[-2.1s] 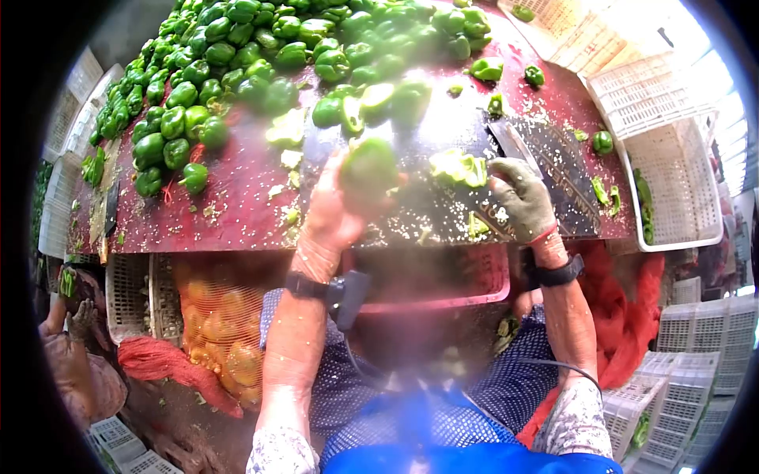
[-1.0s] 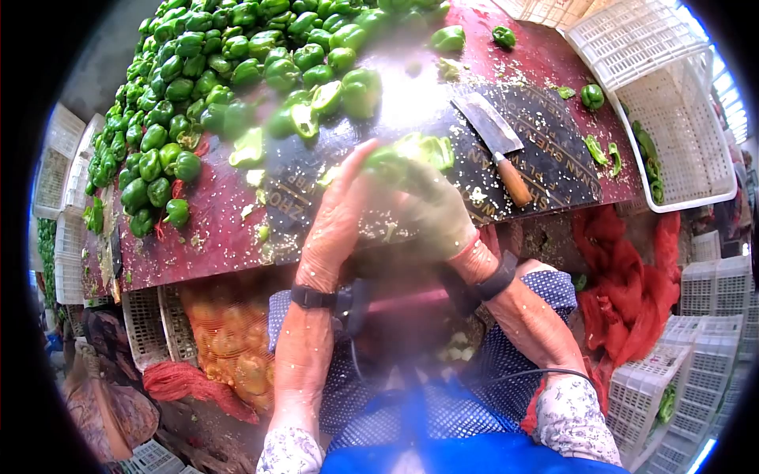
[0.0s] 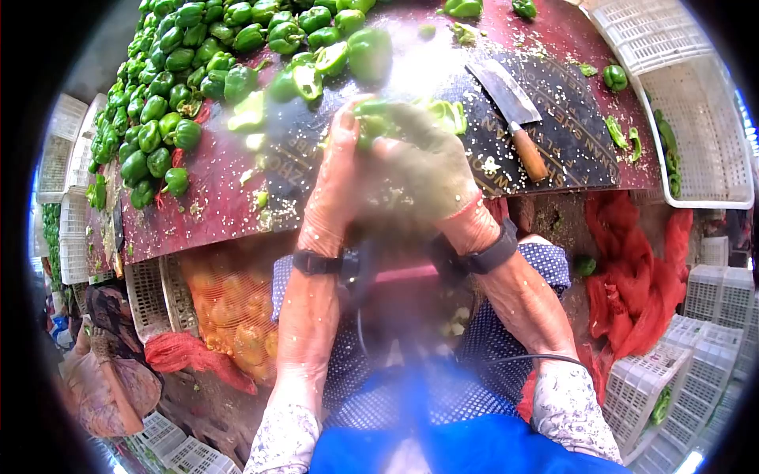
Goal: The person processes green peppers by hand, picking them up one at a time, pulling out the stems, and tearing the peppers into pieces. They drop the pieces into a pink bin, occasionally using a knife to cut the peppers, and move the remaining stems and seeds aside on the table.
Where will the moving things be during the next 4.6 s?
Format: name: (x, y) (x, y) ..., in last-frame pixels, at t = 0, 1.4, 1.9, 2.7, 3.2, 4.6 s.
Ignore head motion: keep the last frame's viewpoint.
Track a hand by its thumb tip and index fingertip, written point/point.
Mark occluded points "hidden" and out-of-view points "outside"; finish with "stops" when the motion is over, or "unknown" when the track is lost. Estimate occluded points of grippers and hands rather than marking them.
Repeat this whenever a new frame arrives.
cleaver with wooden handle: (510, 115) (510, 115) (510, 115) (484, 96) (412, 172) (380, 168)
green bell pepper: (375, 128) (393, 137) (389, 132) (366, 143) (352, 148) (361, 161)
left hand: (349, 117)/(367, 99) (377, 145)/(380, 106) (391, 161)/(378, 111) (361, 165)/(347, 127) (350, 161)/(342, 133) (348, 175)/(342, 155)
right hand: (378, 144)/(379, 114) (418, 133)/(398, 123) (412, 132)/(392, 130) (497, 149)/(501, 118) (438, 219)/(422, 187) (414, 217)/(407, 188)

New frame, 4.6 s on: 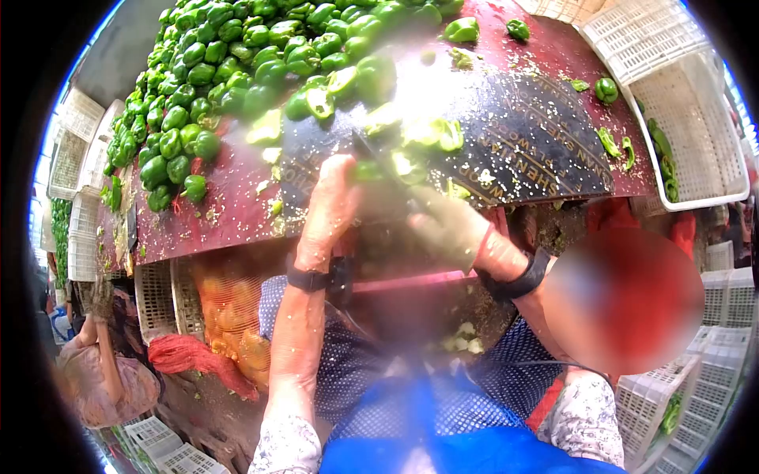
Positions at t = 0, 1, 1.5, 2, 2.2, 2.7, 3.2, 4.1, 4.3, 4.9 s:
cleaver with wooden handle: (384, 175) (472, 129) stops
green bell pepper: (368, 172) (379, 160) (384, 146) (379, 142) (381, 164) (387, 231) (387, 204) (358, 206) (358, 224) (358, 237)
pale green pepper half: (421, 134) (421, 134) (421, 134) (421, 134) (421, 134) (421, 134) (421, 134) (422, 125) (376, 143) (378, 159)
left hand: (356, 184)/(351, 165) (375, 166)/(385, 153) (380, 147)/(389, 149) (381, 151)/(385, 145) (374, 143)/(388, 147) (351, 137)/(374, 150) (376, 146)/(400, 157) (353, 140)/(373, 153) (372, 151)/(385, 148) (366, 160)/(383, 144)
right hand: (414, 218)/(408, 194) (399, 188)/(400, 165) (385, 172)/(382, 159) (381, 175)/(384, 157) (384, 178)/(385, 154) (393, 224)/(382, 211) (392, 172)/(387, 154) (416, 145)/(423, 129) (391, 183)/(393, 146) (385, 196)/(371, 162)

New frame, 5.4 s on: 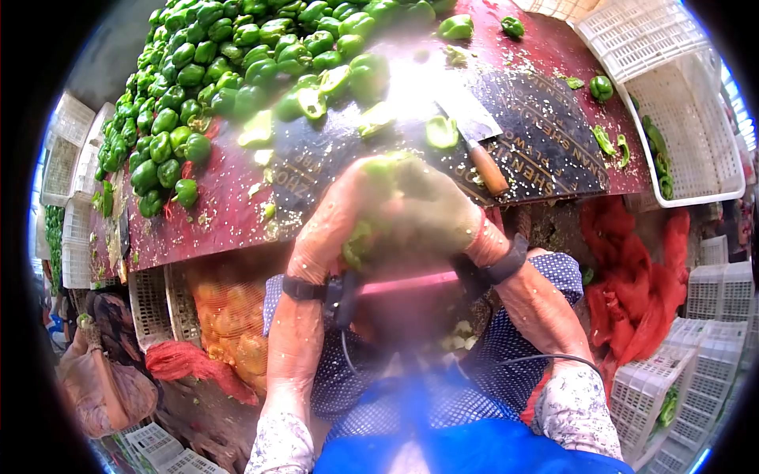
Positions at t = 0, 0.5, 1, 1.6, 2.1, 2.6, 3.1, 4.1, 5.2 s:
green bell pepper: (358, 243) (359, 240) (366, 240) (346, 225) (329, 212) (325, 208) (332, 207) (363, 229) (695, 399)
pale green pepper half: (384, 169) (382, 183) (395, 194) (391, 161) (329, 144) (309, 138) (322, 138) (390, 164) hidden
hollow green pepper piece: (441, 132) (441, 132) (441, 132) (441, 132) (434, 131) (429, 141) (395, 136) (404, 157) hidden
green pepper stem piece: hidden hidden hidden (406, 183) (396, 161) stops
left hand: (355, 161)/(385, 169) (368, 165)/(381, 159) (371, 177)/(384, 160) (362, 174)/(375, 145) (318, 145)/(333, 140) (298, 142)/(322, 136) (310, 142)/(335, 141) (370, 168)/(381, 138) (360, 148)/(372, 130)
right hand: (382, 209)/(371, 175) (390, 210)/(388, 178) (472, 175)/(454, 161) (390, 206)/(388, 199) (446, 129)/(447, 115) (431, 140)/(427, 126) (405, 148)/(392, 137) (402, 173)/(390, 155) (704, 387)/(711, 390)

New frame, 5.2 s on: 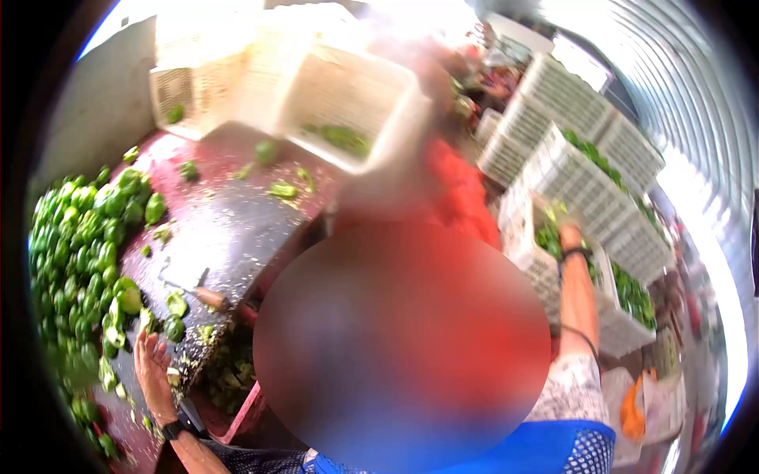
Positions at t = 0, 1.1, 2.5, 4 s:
green pepper slice: (147, 321) (147, 321) (161, 343) (123, 374)
left hand: (139, 346)/(141, 331) (202, 390)/(195, 382) (151, 351)/(147, 335) (101, 380)/(100, 370)
right hand: (547, 202)/(557, 193) (199, 372)/(188, 370) (150, 335)/(148, 332) (118, 339)/(112, 334)

